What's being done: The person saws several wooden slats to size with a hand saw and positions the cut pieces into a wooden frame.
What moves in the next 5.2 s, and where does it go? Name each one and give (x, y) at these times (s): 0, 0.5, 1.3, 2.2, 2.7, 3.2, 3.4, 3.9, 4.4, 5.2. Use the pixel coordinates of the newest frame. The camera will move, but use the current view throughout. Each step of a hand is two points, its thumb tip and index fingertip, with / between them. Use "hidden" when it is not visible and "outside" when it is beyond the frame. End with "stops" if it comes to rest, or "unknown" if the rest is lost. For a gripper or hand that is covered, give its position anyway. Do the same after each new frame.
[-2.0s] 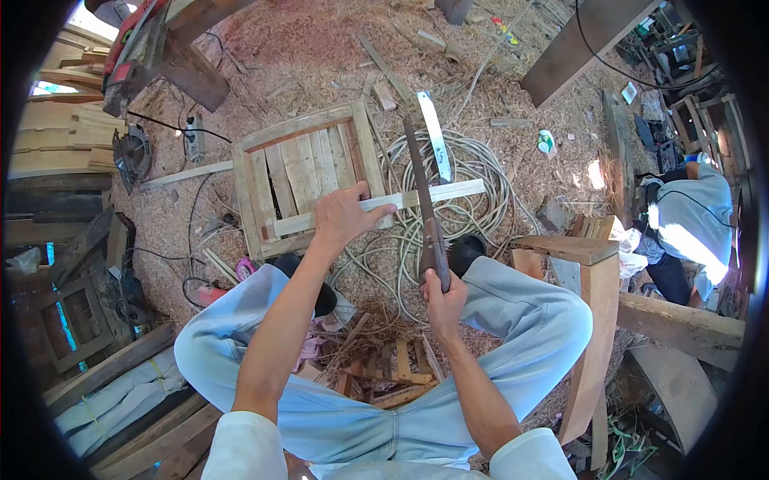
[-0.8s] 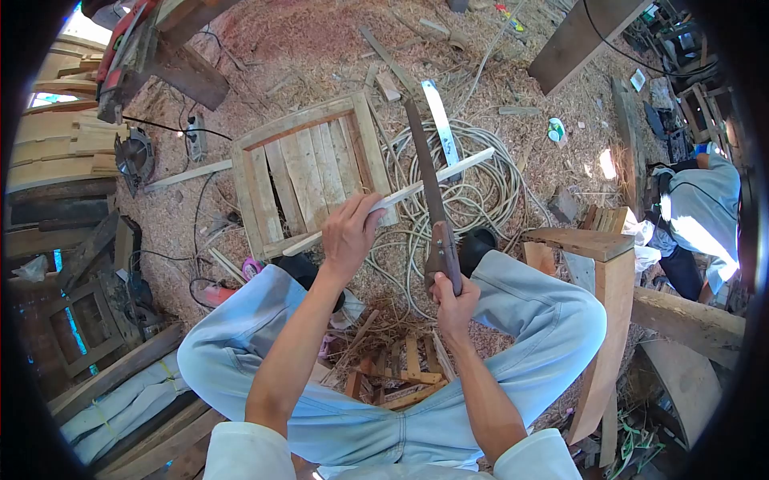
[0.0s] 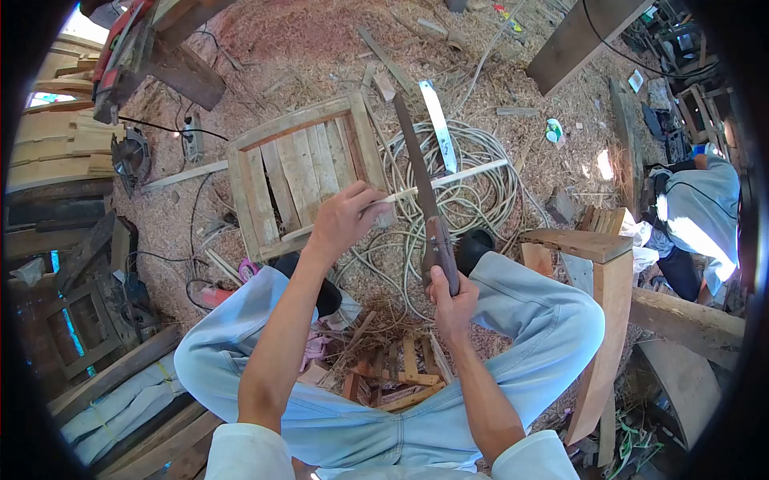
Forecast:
hand saw with dark wooden handle: (427, 202) (411, 204) (426, 221) (398, 203) (403, 194) (405, 212) (402, 198) (398, 195) (402, 197) (399, 189)
pale wooden slat: (396, 196) (394, 199) (397, 209) (397, 212) (399, 211) (399, 211) (397, 210) (395, 214) (399, 213) (395, 204)
left hand: (386, 206)/(381, 196) (380, 188)/(369, 168) (377, 180)/(353, 155) (374, 177)/(356, 159) (374, 180)/(359, 162) (375, 176)/(359, 157) (373, 179)/(359, 160) (374, 179)/(358, 160) (375, 179)/(362, 165) (367, 177)/(351, 158)
right hand: (436, 266)/(433, 283) (424, 268)/(425, 286) (461, 305)/(468, 304) (414, 200)/(436, 220) (413, 195)/(435, 216) (411, 232)/(427, 251) (400, 218)/(415, 236) (397, 211)/(413, 225) (412, 252)/(421, 264) (401, 193)/(415, 208)

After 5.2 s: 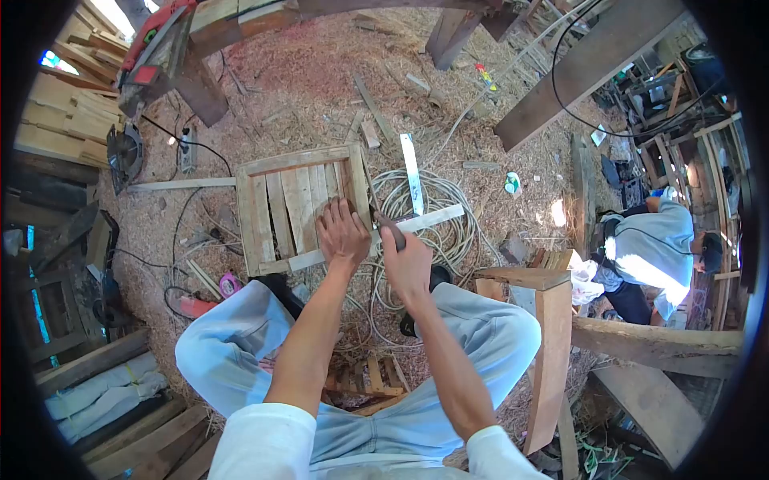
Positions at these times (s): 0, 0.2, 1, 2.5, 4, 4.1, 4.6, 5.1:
hand saw with dark wooden handle: (384, 226) (385, 221) (389, 228) (400, 243) (382, 253) (380, 244) (386, 254) (384, 252)
left hand: (355, 214)/(343, 196) (356, 214)/(343, 194) (365, 245)/(352, 231) (366, 221)/(352, 224) (359, 225)/(352, 229) (361, 225)/(352, 231) stops
right hand: (387, 228)/(394, 241) (395, 226)/(400, 243) (402, 227)/(403, 247) (410, 287)/(405, 308) (393, 297)/(397, 315) (392, 291)/(395, 309) (398, 303)/(404, 325) (396, 299)/(402, 321)

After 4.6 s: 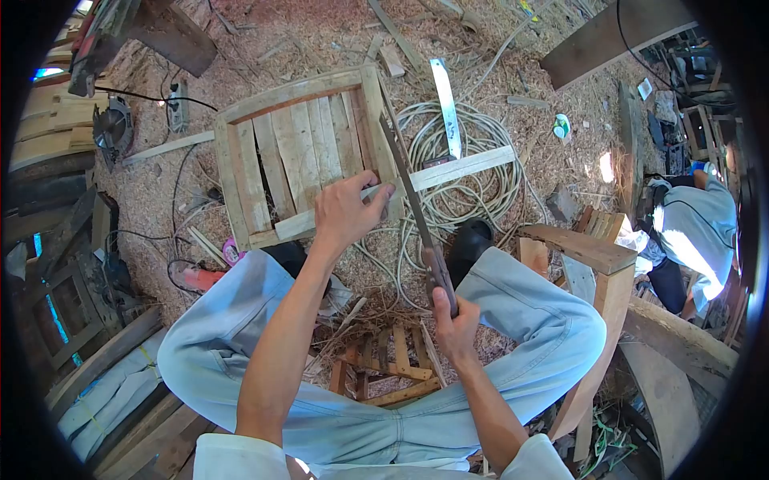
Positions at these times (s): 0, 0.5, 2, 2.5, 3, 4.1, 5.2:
hand saw with dark wooden handle: (418, 216) (416, 215) (424, 231) (448, 196) (424, 233) (412, 202) (480, 170)
left hand: (390, 187)/(373, 185) (389, 182)/(374, 187) (386, 185)/(378, 193) (382, 179)/(373, 189) (385, 180)/(376, 189) (383, 178)/(375, 187) (385, 204)/(374, 197)
right hand: (434, 286)/(439, 311) (431, 281)/(438, 306) (438, 302)/(444, 322) (457, 266)/(450, 296) (433, 292)/(439, 316) (418, 256)/(423, 273) (498, 249)/(489, 278)

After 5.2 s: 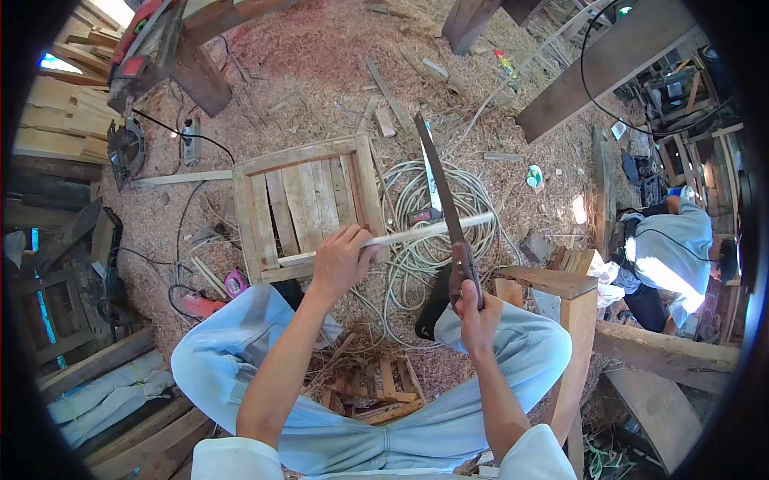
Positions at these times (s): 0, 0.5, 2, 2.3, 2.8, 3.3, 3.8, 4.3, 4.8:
hand saw with dark wooden handle: (452, 218) (421, 241) (393, 232) (396, 232) (399, 190) (408, 241) (416, 284) (395, 233) (425, 241)
pale wooden slat: (387, 239) (385, 234) (388, 244) (390, 245) (389, 246) (389, 246) (388, 245) (386, 246) (338, 255)
left hand: (377, 245)/(368, 239) (372, 235)/(365, 229) (380, 230)/(364, 245) (383, 230)/(364, 247) (379, 230)/(367, 246) (376, 227)/(364, 247) (378, 226)/(361, 247) (377, 228)/(365, 250) (381, 236)/(363, 246)
right hand: (466, 279)/(461, 304) (440, 300)/(440, 321) (400, 274)/(403, 298) (405, 254)/(413, 285) (403, 188)/(415, 218) (417, 271)/(428, 286) (433, 342)/(438, 359) (402, 256)/(407, 274) (451, 265)/(453, 288)

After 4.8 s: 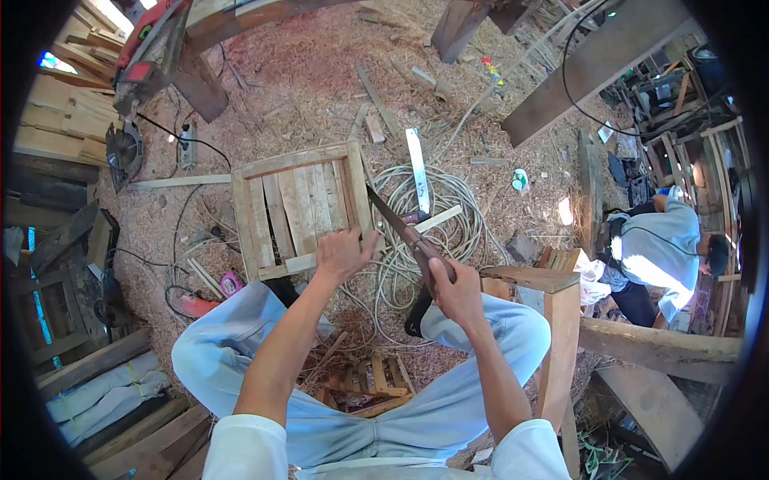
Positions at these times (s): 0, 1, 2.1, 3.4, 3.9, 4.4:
hand saw with dark wooden handle: (411, 238) (462, 244) (452, 235) (433, 228) (414, 216) (417, 217)
pale wooden slat: (330, 253) (431, 226) (400, 293) hidden (312, 234) (313, 240)
short pale wooden slat: (433, 222) hidden (430, 249) (367, 222) (361, 219) (361, 219)
left hand: (371, 234)/(354, 245) (431, 230)/(432, 215) (421, 262)/(420, 262) (370, 228)/(367, 224) (363, 237)/(349, 225) (368, 244)/(348, 227)
right hand: (435, 259)/(438, 281) (452, 254)/(451, 267) (438, 272)/(440, 269) (414, 257)/(419, 266) (422, 259)/(419, 279) (425, 256)/(418, 272)

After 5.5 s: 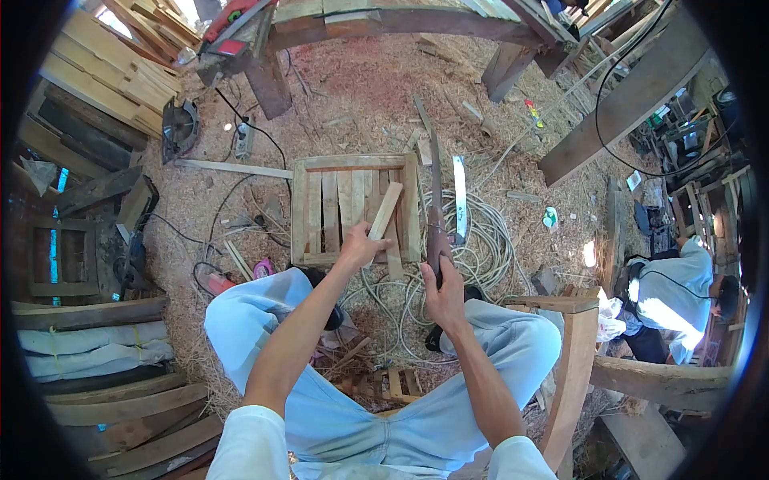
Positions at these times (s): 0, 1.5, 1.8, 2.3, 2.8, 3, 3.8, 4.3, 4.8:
hand saw with dark wooden handle: (435, 216) (492, 200) (461, 221) (447, 233) (465, 229) (462, 228) (427, 245) (438, 233) (420, 229)
pale wooden slat: (393, 244) (427, 229) (408, 241) (410, 243) (408, 228) (407, 216) (409, 234) (407, 227) (370, 219)
left hand: (391, 240)/(375, 233) (438, 220)/(433, 203) (412, 212)/(405, 208) (415, 211)/(413, 204) (402, 199)/(398, 198) (388, 208)/(382, 204) (392, 251)/(384, 242) (412, 227)/(402, 229) (372, 205)/(373, 203)
right hand: (424, 263)/(434, 265) (485, 245)/(476, 252) (468, 270)/(459, 290) (453, 281)/(447, 296) (471, 279)/(460, 295) (466, 277)/(455, 293) (430, 278)/(428, 295) (440, 277)/(433, 292) (427, 275)/(423, 292)

